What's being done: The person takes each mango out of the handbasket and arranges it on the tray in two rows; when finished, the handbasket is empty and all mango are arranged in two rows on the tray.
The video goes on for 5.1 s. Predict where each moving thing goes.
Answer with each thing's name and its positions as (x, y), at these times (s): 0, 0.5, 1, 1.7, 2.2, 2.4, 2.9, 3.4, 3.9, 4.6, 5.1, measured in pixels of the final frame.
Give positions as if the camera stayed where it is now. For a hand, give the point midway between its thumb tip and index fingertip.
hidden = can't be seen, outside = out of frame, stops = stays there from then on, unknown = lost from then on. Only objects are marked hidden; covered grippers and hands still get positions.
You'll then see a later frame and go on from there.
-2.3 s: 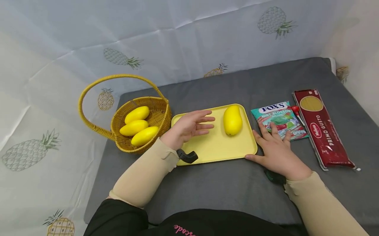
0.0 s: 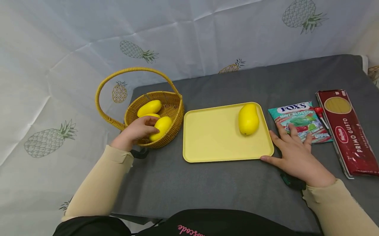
yellow mango: (160, 128) (158, 110) (192, 115) (204, 122) (203, 123) stops
left hand: (158, 125) (151, 108) (184, 113) (200, 118) (197, 119) (195, 119) (190, 126) (160, 122) (132, 126) (142, 113) (143, 111)

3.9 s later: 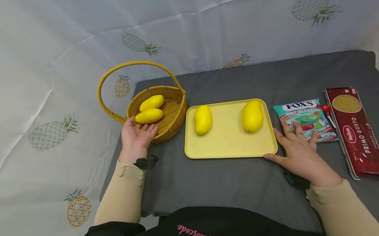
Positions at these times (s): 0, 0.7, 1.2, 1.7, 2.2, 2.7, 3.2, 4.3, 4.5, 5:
yellow mango: (149, 116) (154, 112) (157, 109) (159, 107) (200, 125) (230, 134) (236, 138) (232, 137) stops
left hand: (134, 121) (145, 108) (146, 106) (148, 103) (189, 118) (221, 126) (228, 130) (188, 112) (165, 103) (149, 112)

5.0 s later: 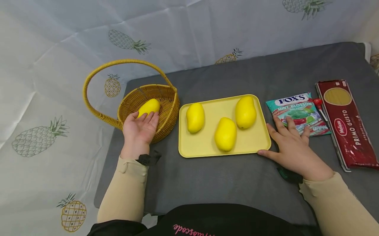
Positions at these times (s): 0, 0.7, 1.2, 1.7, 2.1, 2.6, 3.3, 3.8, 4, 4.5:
yellow mango: (149, 108) (147, 111) (147, 108) (149, 102) (152, 99) (157, 97) (152, 89) (150, 112) (158, 125) (176, 139)
left hand: (140, 112) (141, 117) (137, 113) (139, 105) (143, 98) (150, 94) (145, 86) (147, 105) (156, 117) (172, 133)

